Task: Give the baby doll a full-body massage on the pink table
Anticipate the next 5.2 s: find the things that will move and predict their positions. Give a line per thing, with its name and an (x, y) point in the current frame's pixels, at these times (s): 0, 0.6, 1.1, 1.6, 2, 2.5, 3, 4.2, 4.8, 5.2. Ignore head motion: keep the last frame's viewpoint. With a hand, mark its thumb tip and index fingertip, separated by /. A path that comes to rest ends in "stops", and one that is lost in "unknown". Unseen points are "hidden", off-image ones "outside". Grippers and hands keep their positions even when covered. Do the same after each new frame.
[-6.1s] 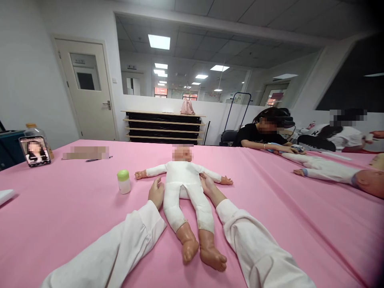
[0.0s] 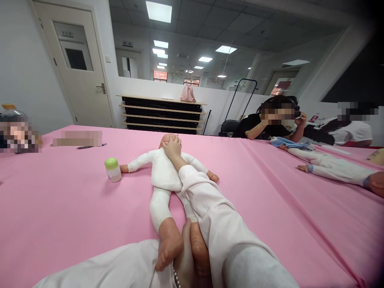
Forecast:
small bottle with green cap: (113, 170) (113, 170) (113, 170) (113, 170) (114, 168) (117, 170) (169, 192) (138, 175) stops
right hand: (163, 142)/(171, 134) (164, 140)/(172, 133) (183, 172)/(179, 165) (185, 176)/(180, 168) (188, 177)/(182, 167) (195, 177)/(191, 167) (192, 178)/(169, 185) (189, 182)/(165, 190) (193, 185)/(162, 192) (191, 185)/(161, 194)

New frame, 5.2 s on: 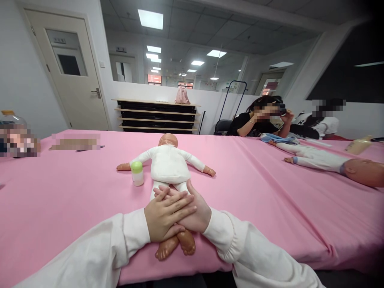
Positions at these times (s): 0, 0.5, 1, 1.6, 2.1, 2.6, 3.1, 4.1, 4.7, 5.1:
left hand: (185, 227)/(195, 209) (184, 224)/(194, 211) (183, 221)/(193, 207) (181, 214)/(189, 197) (179, 214)/(188, 202) (182, 165)/(182, 166) (180, 157)/(183, 158) (172, 159)/(176, 160) (169, 157)/(172, 153) (167, 156)/(163, 153)
right hand: (186, 174)/(161, 184) (189, 174)/(162, 185) (187, 175)/(161, 187) (189, 174)/(163, 184) (186, 175)/(167, 181) (174, 151)/(172, 149) (164, 140)/(161, 140) (171, 150)/(166, 150) (174, 151)/(168, 148) (175, 157)/(171, 151)

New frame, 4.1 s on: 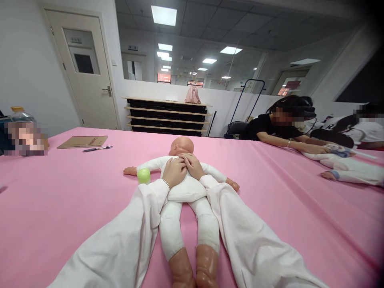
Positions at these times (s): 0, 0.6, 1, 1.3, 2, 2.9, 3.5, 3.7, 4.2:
left hand: (185, 167)/(189, 168) (181, 165)/(185, 161) (178, 164)/(174, 159) (183, 166)/(189, 161) (182, 167)/(185, 166) (186, 169)/(189, 165) (180, 166)/(179, 161) (186, 169)/(189, 165) (180, 166)/(182, 162)
right hand: (184, 157)/(178, 156) (187, 158)/(180, 154) (187, 164)/(183, 157) (185, 166)/(178, 160) (187, 170)/(184, 163) (188, 171)/(184, 165) (188, 171)/(188, 165) stops

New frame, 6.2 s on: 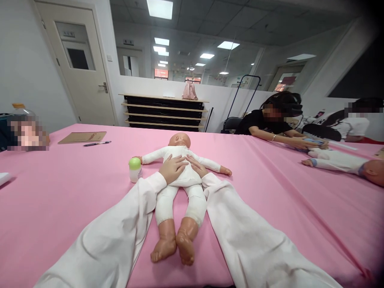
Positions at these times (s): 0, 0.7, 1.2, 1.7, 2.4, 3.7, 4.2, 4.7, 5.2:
left hand: (186, 166)/(190, 165) (177, 160)/(177, 158) (179, 163)/(181, 155) (183, 171)/(181, 176) (180, 165)/(182, 159) (180, 168)/(188, 167) (182, 170)/(188, 167) (185, 208)/(196, 197) (186, 209)/(194, 207)
right hand: (188, 163)/(186, 159) (179, 165)/(174, 160) (198, 182)/(192, 187) (174, 162)/(169, 160) (180, 166)/(175, 157) (183, 213)/(174, 193) (191, 196)/(181, 191) (192, 196)/(185, 198) (194, 192)/(190, 198)

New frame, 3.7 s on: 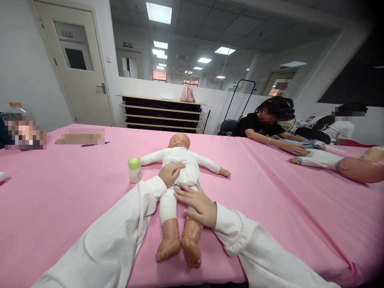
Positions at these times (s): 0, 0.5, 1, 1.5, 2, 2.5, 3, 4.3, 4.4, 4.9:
left hand: (179, 168)/(186, 167) (181, 170)/(187, 167) (184, 206)/(194, 196) (185, 207)/(193, 205) (180, 191)/(187, 192) (182, 207)/(188, 206) (181, 205)/(188, 207) (191, 152)/(190, 148) (189, 151)/(188, 147) (179, 151)/(167, 147)
right hand: (182, 211)/(173, 192) (190, 195)/(180, 190) (191, 195)/(184, 197) (193, 191)/(189, 197) (193, 193)/(189, 198) (193, 195)/(189, 201) (191, 199)/(185, 201) (180, 155)/(179, 147) (180, 155)/(180, 147) (185, 156)/(191, 151)

